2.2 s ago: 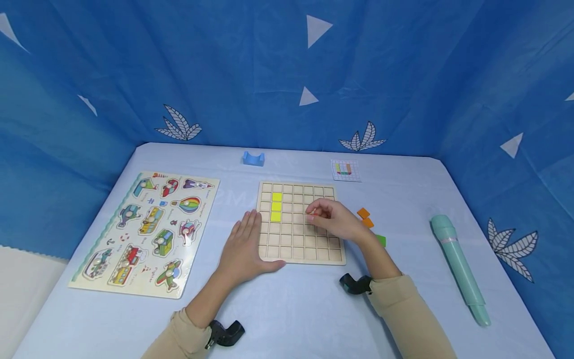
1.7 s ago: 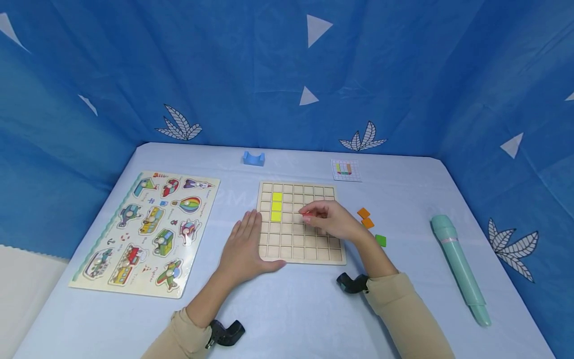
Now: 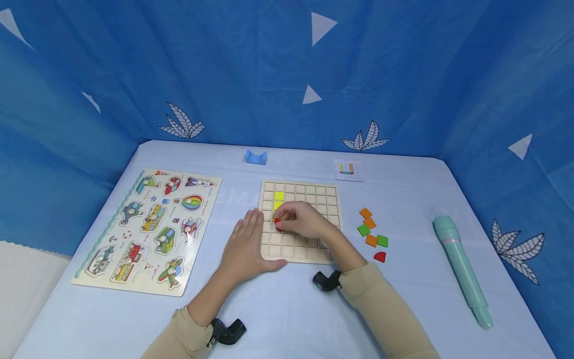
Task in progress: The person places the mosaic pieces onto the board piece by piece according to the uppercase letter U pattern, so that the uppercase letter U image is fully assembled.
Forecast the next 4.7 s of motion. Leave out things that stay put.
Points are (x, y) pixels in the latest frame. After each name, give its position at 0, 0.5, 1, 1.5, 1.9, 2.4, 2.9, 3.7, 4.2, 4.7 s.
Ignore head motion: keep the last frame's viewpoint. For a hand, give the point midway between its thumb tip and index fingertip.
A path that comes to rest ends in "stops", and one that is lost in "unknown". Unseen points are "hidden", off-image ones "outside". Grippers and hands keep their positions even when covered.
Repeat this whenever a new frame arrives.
right hand: (273, 225) (271, 227) (271, 226) (272, 228) (274, 229) (278, 229) (298, 222) (351, 220) (362, 225) (364, 229)

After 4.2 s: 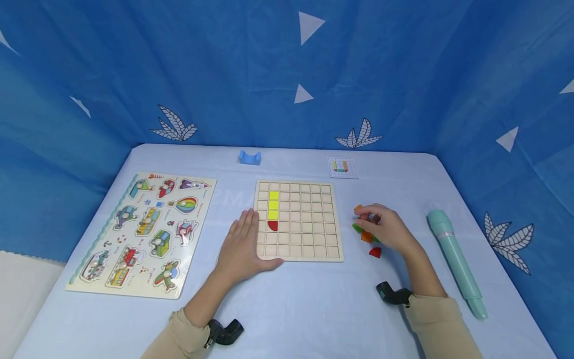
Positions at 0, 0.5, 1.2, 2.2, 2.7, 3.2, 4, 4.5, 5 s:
green square mosaic piece: (357, 227) (356, 227) (354, 224) (337, 218) (308, 218) (291, 220) (284, 224) stops
right hand: (356, 221) (358, 225) (354, 225) (338, 220) (308, 218) (289, 221) (281, 226) stops

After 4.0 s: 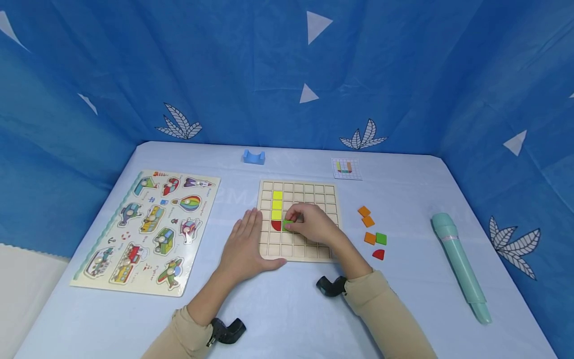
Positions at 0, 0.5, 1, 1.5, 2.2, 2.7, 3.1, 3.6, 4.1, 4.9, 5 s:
right hand: (284, 226) (284, 228) (286, 228) (307, 220) (349, 222) (371, 226) (378, 226) (381, 229) (380, 234) (383, 239) (384, 239)

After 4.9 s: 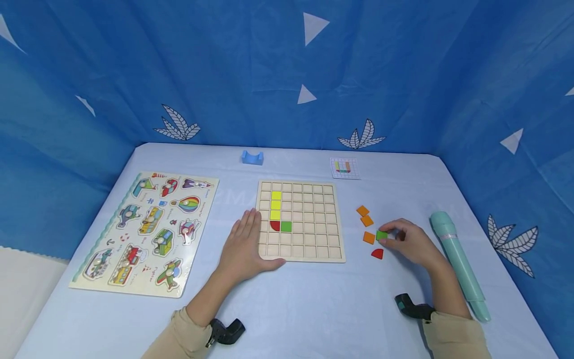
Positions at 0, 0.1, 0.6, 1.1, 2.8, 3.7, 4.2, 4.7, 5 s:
green square mosaic piece: (381, 235) (382, 235) (380, 227) (352, 222) (299, 222) (298, 226) stops
right hand: (382, 238) (382, 239) (379, 229) (352, 223) (297, 223) (294, 227) (294, 230) (305, 226) (324, 227)

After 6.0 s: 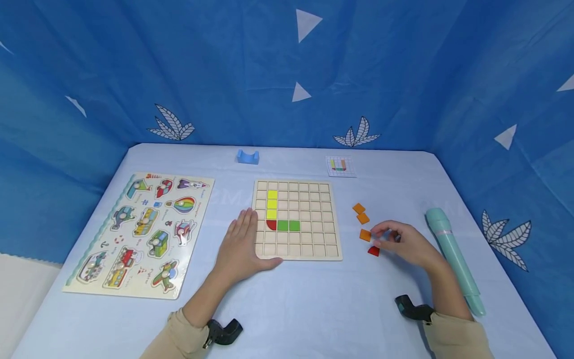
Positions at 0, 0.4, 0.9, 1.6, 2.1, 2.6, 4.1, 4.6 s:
red quarter-circle mosaic piece: (374, 250) (374, 250) (373, 250) (379, 248) (373, 242) (366, 231) (320, 217) (310, 219)
right hand: (373, 241) (375, 247) (375, 251) (378, 254) (371, 247) (361, 237) (316, 223) (306, 224)

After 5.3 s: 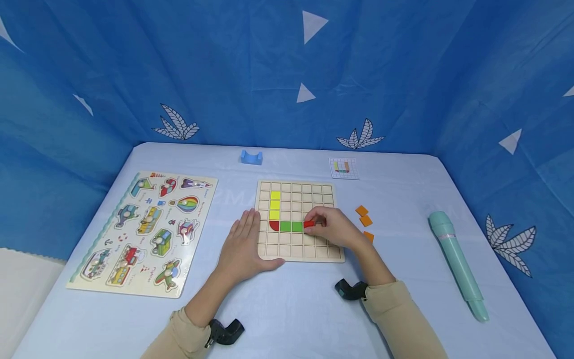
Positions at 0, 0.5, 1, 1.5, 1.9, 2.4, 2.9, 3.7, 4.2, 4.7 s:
right hand: (304, 229) (303, 229) (303, 230) (302, 230) (301, 230) (307, 223) (336, 211) (359, 208) stops

